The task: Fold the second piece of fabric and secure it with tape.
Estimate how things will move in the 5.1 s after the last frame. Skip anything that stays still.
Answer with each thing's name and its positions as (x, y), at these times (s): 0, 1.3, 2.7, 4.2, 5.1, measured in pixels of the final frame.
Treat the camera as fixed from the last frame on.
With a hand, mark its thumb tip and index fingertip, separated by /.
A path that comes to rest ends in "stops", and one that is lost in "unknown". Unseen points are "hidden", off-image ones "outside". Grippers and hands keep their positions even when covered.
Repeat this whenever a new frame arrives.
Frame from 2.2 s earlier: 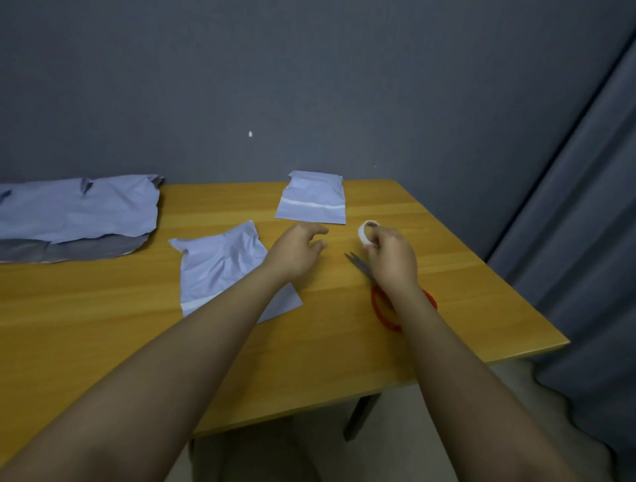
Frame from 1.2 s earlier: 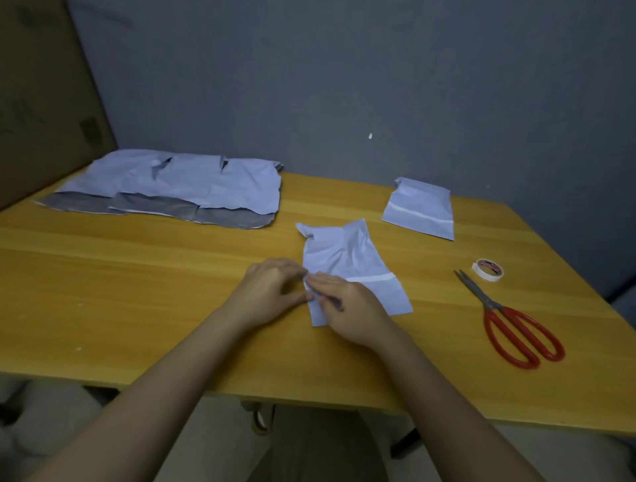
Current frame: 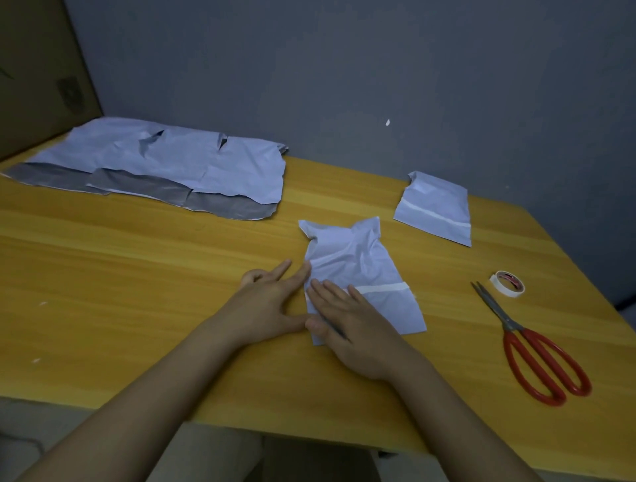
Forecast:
left hand: (315, 318)/(314, 259) (326, 310)/(317, 269) (329, 312)/(316, 270) (334, 327)/(312, 259) (333, 326)/(311, 259)
right hand: (310, 319)/(304, 283) (326, 310)/(324, 283) (373, 308)/(374, 281) (343, 323)/(323, 284) (392, 295)/(379, 276)

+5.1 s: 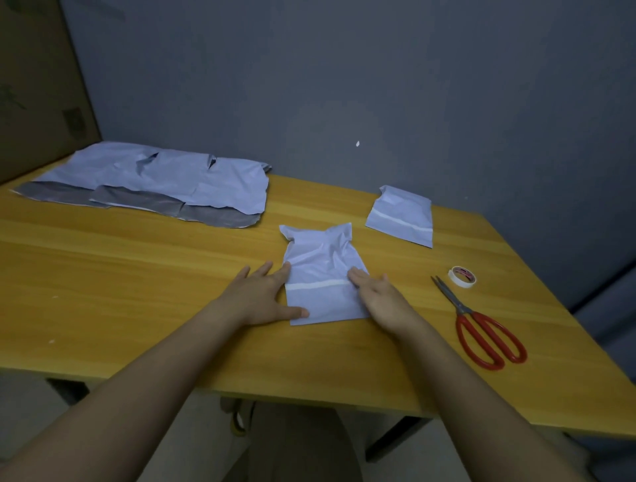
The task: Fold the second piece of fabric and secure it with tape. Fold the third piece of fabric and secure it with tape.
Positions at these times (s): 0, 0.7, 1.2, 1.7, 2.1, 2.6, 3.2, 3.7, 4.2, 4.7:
crumpled lavender bag with tape strip: (324, 273) (326, 274) (320, 252) (345, 212) (357, 209) stops
lavender bag with grey-lined flap: (232, 191) (232, 191) (232, 191) (232, 191) (232, 191) (232, 191) (238, 195) (268, 233) (301, 282) (303, 289)
left hand: (308, 312)/(290, 258) (295, 261)/(297, 278) (299, 201)/(307, 210) (312, 183)/(315, 186) (294, 177)/(298, 172) (212, 184)/(216, 179) (212, 190)/(218, 187) (223, 231)/(244, 219) (273, 298)/(287, 288) (281, 338)/(280, 320)
right hand: (359, 286)/(349, 272) (322, 264)/(318, 229) (311, 234)/(309, 206) (342, 199)/(341, 181) (317, 188)/(315, 176) (235, 194)/(233, 182) (242, 210)/(242, 200) (277, 252)/(275, 236) (314, 309)/(310, 284) (304, 356)/(305, 323)

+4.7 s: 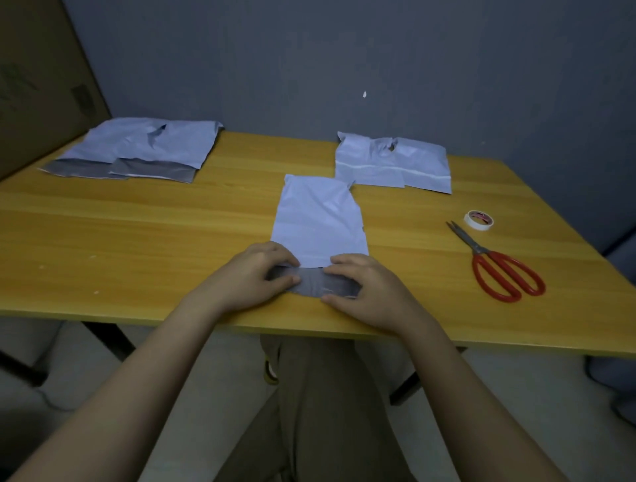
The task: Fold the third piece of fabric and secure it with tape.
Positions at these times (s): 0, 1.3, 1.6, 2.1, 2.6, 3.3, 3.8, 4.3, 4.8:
lavender bag with grey-lined flap: (318, 236) (319, 216) stops
left hand: (300, 278)/(298, 266) (281, 211)/(273, 223) (278, 214)/(271, 226) (278, 216)/(273, 223) (276, 220)/(271, 224) (267, 226)/(270, 221) (269, 245)/(271, 240) (270, 225)/(265, 223) (315, 229)/(320, 217)
right hand: (322, 294)/(322, 266) (358, 217)/(366, 238) (355, 220)/(363, 235) (359, 218)/(362, 227) (357, 225)/(364, 230) (359, 225)/(367, 226) (341, 225)/(335, 218) (342, 249)/(349, 229) (343, 250)/(355, 228)

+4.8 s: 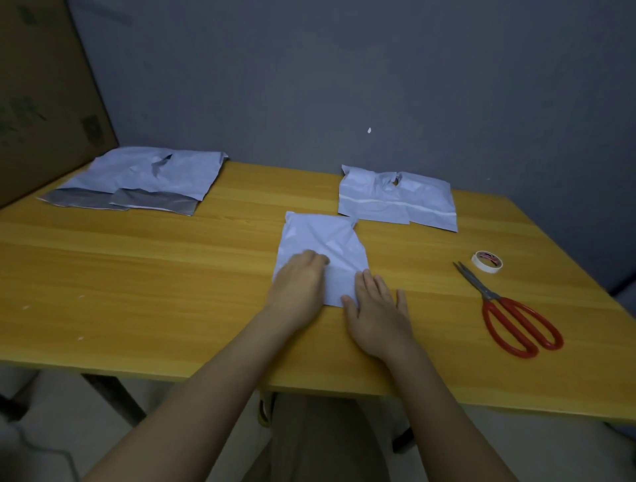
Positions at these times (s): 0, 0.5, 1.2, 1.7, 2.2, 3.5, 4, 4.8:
small white tape roll: (487, 261) (487, 261) (487, 261) (487, 261) (487, 261) (384, 220) (325, 229) (314, 241)
left hand: (317, 271)/(322, 257) (313, 291)/(288, 258) (298, 285)/(279, 258) (323, 286)/(308, 256) (332, 271)/(312, 236) (372, 222)/(374, 216) (307, 225)/(309, 227) (298, 234)/(298, 237)
right hand: (346, 294)/(358, 269) (349, 287)/(364, 261) (369, 287)/(379, 268) (335, 285)/(341, 263) (417, 276)/(417, 258) (381, 229)/(378, 226) (316, 231)/(320, 232) (304, 237)/(304, 232)

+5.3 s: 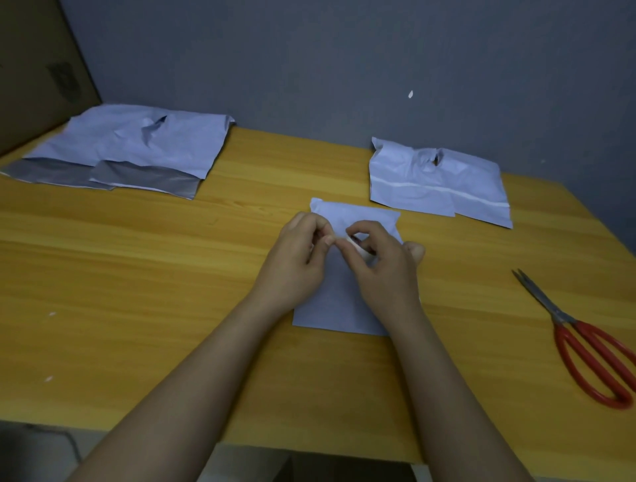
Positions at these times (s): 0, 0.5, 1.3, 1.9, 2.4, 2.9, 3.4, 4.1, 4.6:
small white tape roll: (360, 245) (357, 226) (341, 270) (340, 275) (345, 272) (332, 277) stops
left hand: (331, 234)/(331, 238) (318, 225)/(319, 229) (309, 316)/(317, 229) (307, 324)/(312, 234) (302, 323)/(300, 285) (301, 322)/(300, 288) (301, 323)/(298, 288) (299, 322)/(297, 288) (293, 296)/(294, 289)
right hand: (340, 236)/(344, 234) (338, 223)/(339, 230) (315, 261)/(325, 262) (314, 262)/(324, 266) (321, 257)/(331, 262) (306, 263)/(317, 269) (306, 260)/(319, 263) (303, 265)/(316, 267) (299, 263)/(315, 268)

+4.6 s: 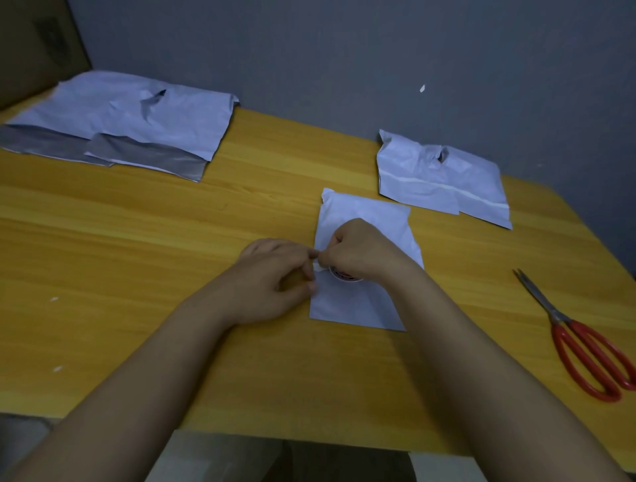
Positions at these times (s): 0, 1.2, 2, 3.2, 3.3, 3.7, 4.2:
left hand: (313, 288)/(312, 281) (307, 277)/(318, 273) (315, 279)/(313, 277) (323, 275)/(313, 273) (323, 276)/(312, 278) (327, 281)/(312, 281) (325, 282)/(309, 280)
right hand: (315, 255)/(331, 260) (319, 261)/(341, 256) (321, 235)/(333, 251) (344, 238)/(353, 268) (343, 236)/(350, 265) (340, 227)/(347, 261) (337, 234)/(358, 260)

